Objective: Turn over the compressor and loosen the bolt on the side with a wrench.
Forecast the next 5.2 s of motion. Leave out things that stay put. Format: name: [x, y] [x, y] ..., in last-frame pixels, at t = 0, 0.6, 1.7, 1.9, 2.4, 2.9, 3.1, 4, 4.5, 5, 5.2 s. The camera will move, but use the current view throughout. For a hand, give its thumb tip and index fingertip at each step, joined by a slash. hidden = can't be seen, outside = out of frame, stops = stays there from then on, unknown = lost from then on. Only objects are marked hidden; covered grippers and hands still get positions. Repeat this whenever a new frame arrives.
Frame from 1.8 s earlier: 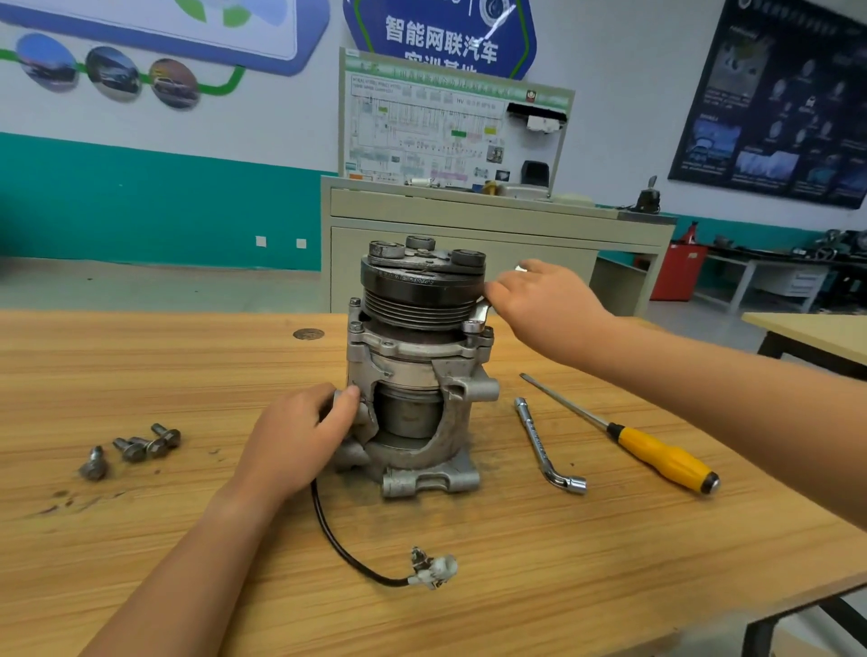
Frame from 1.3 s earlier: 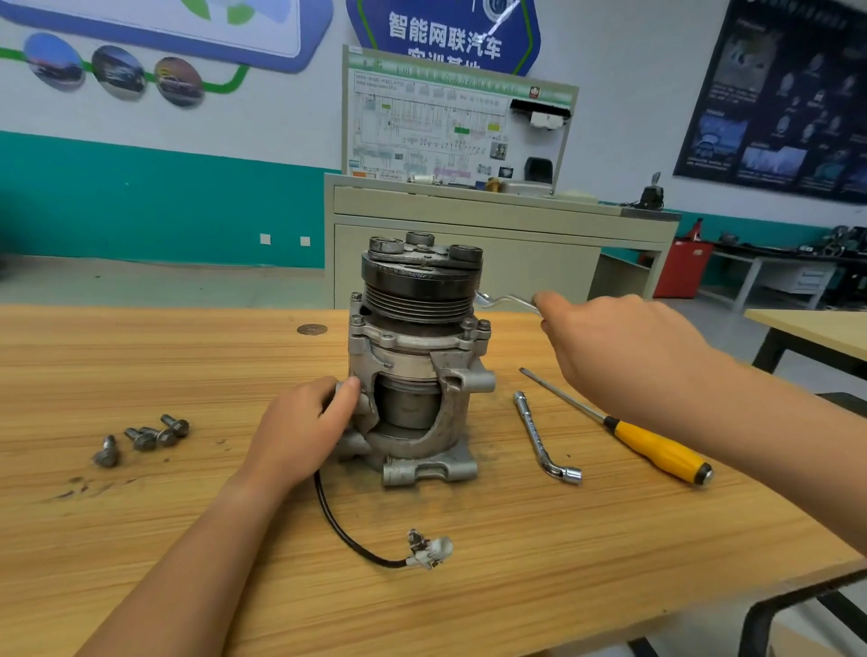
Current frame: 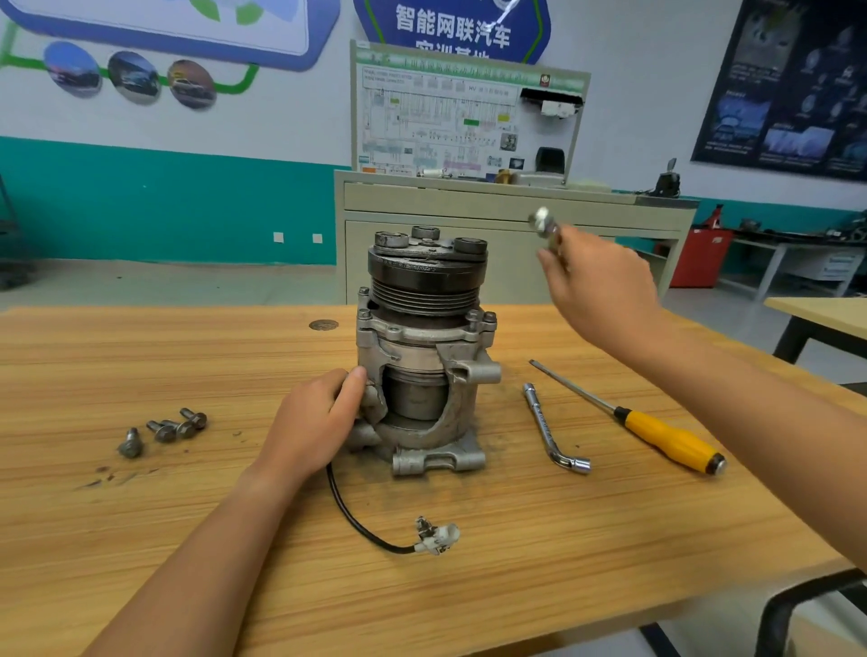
silver offset ring wrench: [553, 237] [510, 310] [532, 288] [526, 298] [509, 306] [498, 279] [541, 281] [529, 372] [532, 372] [532, 366] [526, 368]
dark metal bolt: [474, 316] [474, 316] [474, 316] [474, 316] [474, 316] [474, 316] [474, 316] [474, 319] [320, 214] [155, 404] [116, 450]
left hand: [359, 364]/[362, 402] [361, 366]/[358, 402] [362, 366]/[352, 403] [362, 364]/[355, 402] [362, 362]/[354, 401] [364, 362]/[354, 403] [362, 365]/[348, 402] [479, 304]/[498, 307] [314, 240]/[301, 222] [140, 467]/[130, 465] [158, 440]/[142, 436]
right hand: [542, 240]/[547, 235] [555, 322]/[529, 303] [557, 311]/[522, 256] [588, 319]/[525, 267] [551, 313]/[506, 287] [513, 288]/[497, 283] [524, 286]/[514, 280] [504, 377]/[488, 387] [511, 378]/[488, 383] [507, 375]/[489, 395] [501, 377]/[487, 401]

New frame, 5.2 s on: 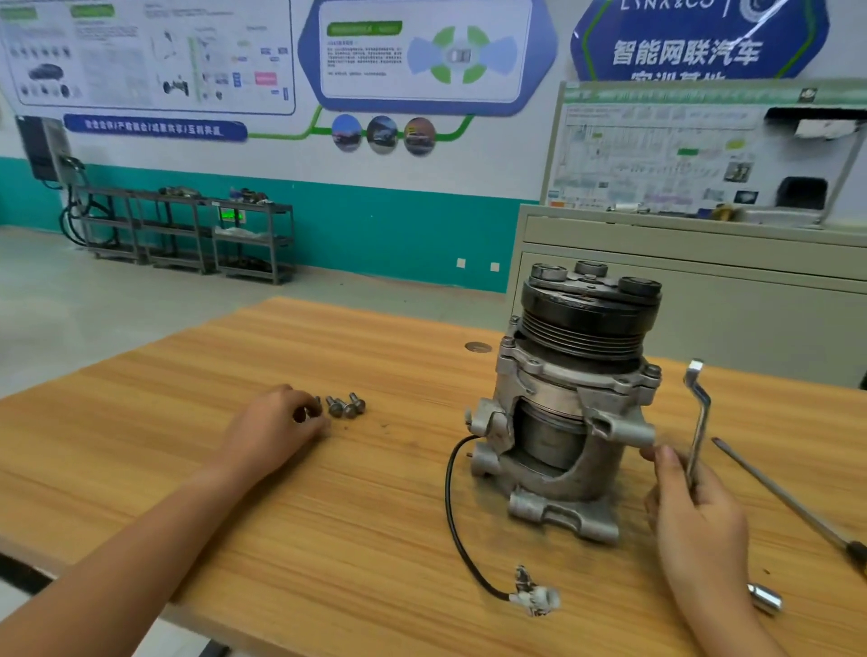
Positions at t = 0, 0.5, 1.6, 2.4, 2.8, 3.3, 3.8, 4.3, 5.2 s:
silver offset ring wrench: [696, 444] [677, 439] [732, 431] [703, 394] [686, 380] [692, 377] [679, 378] [691, 359] [742, 394]
dark metal bolt: [302, 412] [315, 425] stops
left hand: [329, 413]/[320, 407] [517, 317]/[516, 296] [496, 349]/[518, 353] [468, 367]/[498, 388] [477, 379]/[496, 383] stops
right hand: [658, 446]/[634, 470] [652, 447]/[632, 473] [718, 445]/[672, 390] [756, 414]/[701, 381] [781, 406]/[701, 360] [781, 382]/[693, 349] [776, 390]/[667, 329] [738, 352]/[678, 325] [745, 391]/[689, 352]

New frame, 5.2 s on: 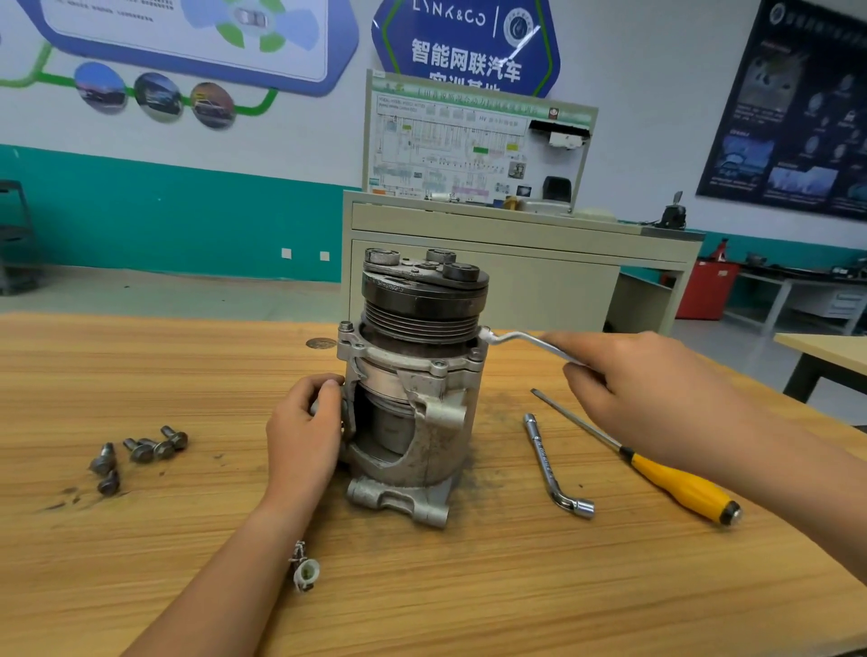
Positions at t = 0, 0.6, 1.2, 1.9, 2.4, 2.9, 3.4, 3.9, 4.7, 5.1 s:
silver offset ring wrench: [558, 352] [518, 352] [492, 321] [543, 359] [520, 347] [529, 342] [496, 323] [561, 370] [524, 346] [493, 324]
right hand: [560, 349]/[517, 322] [538, 375]/[523, 322] [504, 317]/[478, 303] [575, 369]/[536, 341] [538, 368]/[546, 368] [548, 345]/[535, 334] [508, 335]/[492, 307] [557, 373]/[520, 331] [544, 344]/[507, 312] [515, 317]/[495, 312]

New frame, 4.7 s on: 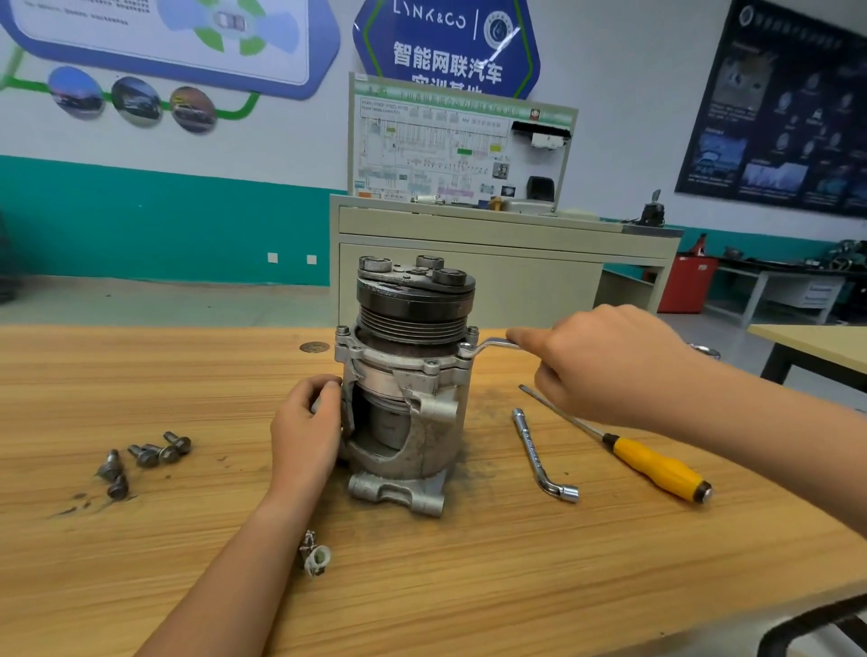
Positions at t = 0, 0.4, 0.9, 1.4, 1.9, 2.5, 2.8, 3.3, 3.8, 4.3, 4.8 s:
silver offset ring wrench: [509, 344] [480, 325] [531, 328] [501, 347] [482, 329] [532, 360] [515, 349] [523, 345] [490, 306] [534, 351] [515, 346]
left hand: [330, 383]/[348, 381] [331, 382]/[346, 380] [330, 380]/[348, 381] [317, 379]/[346, 380] [304, 363]/[346, 376] [314, 364]/[346, 383] stops
right hand: [527, 343]/[494, 313] [501, 317]/[482, 313] [528, 345]/[510, 317] [529, 362]/[517, 353] [509, 321]/[488, 316] [535, 366]/[536, 366] [561, 359]/[537, 344] [549, 348]/[531, 324] [492, 292]/[484, 284] [558, 356]/[513, 317] [523, 358]/[525, 342]

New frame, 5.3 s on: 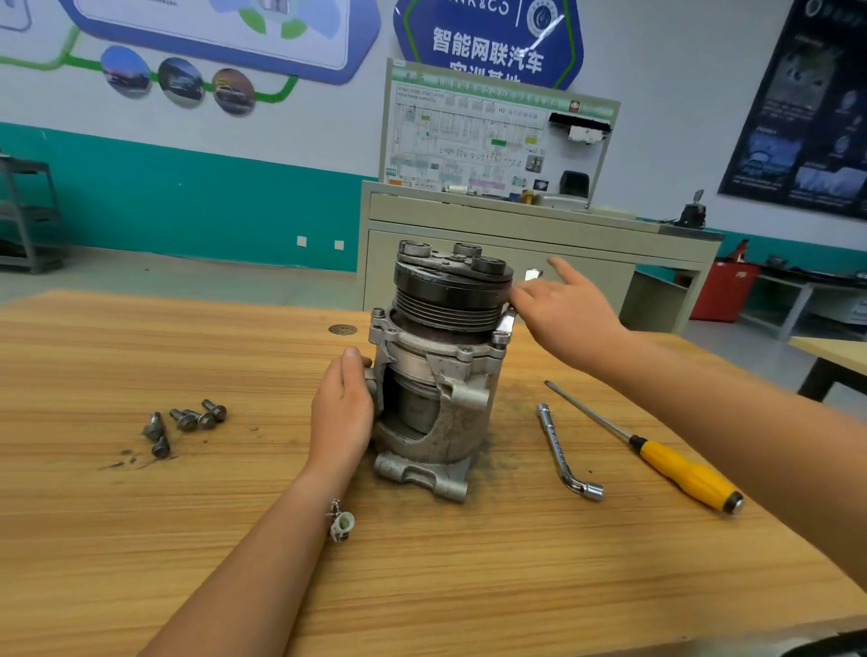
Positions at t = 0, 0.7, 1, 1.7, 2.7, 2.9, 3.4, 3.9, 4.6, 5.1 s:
silver offset ring wrench: [512, 309] [546, 338] [552, 338] [541, 337] [526, 313] [508, 313] [584, 353] [553, 338] [549, 327] [541, 277]
left hand: [344, 347]/[375, 362] [346, 345]/[375, 364] [343, 345]/[371, 357] [346, 344]/[374, 367] [341, 347]/[379, 359] [342, 348]/[377, 356] [345, 353]/[378, 360] [355, 354]/[378, 364] [354, 362]/[373, 382] [352, 357]/[370, 388]
right hand: [529, 302]/[504, 283] [586, 349]/[549, 322] [594, 345]/[558, 321] [583, 355]/[563, 342] [553, 304]/[530, 295] [523, 302]/[505, 293] [585, 350]/[537, 308] [575, 341]/[567, 333] [588, 323]/[566, 315] [548, 278]/[539, 264]

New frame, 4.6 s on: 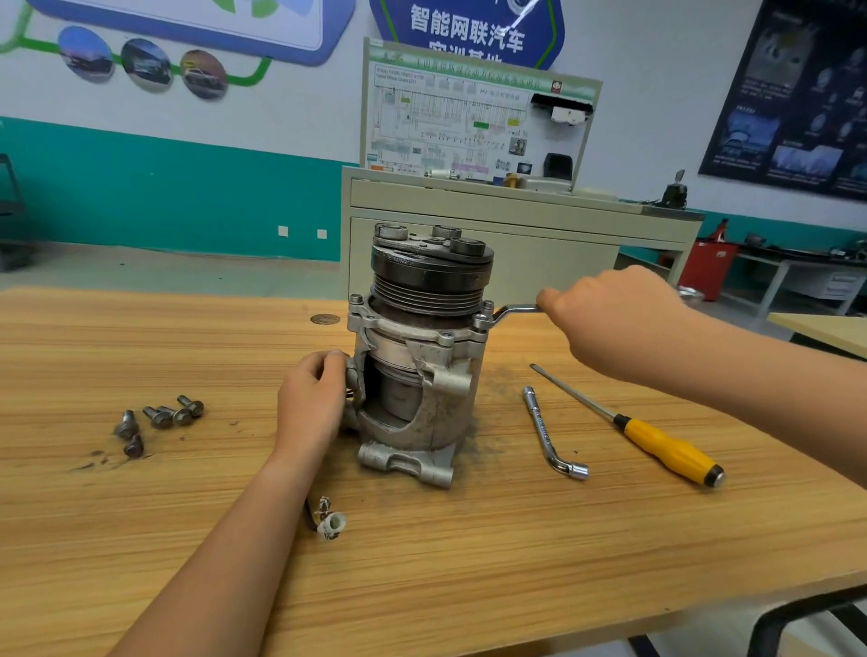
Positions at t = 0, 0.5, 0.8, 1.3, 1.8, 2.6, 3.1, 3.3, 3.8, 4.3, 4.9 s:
silver offset ring wrench: [531, 309] [523, 258] [560, 309] [530, 319] [524, 311] [521, 300] [558, 267] [561, 318] [529, 294] [520, 316] [506, 298]
right hand: [570, 304]/[548, 297] [529, 259]/[520, 245] [556, 319]/[549, 314] [567, 326]/[550, 319] [557, 312]/[536, 305] [556, 290]/[528, 283] [544, 290]/[539, 256] [565, 328]/[537, 288] [558, 295]/[516, 269] [562, 323]/[548, 326] [532, 291]/[515, 286]

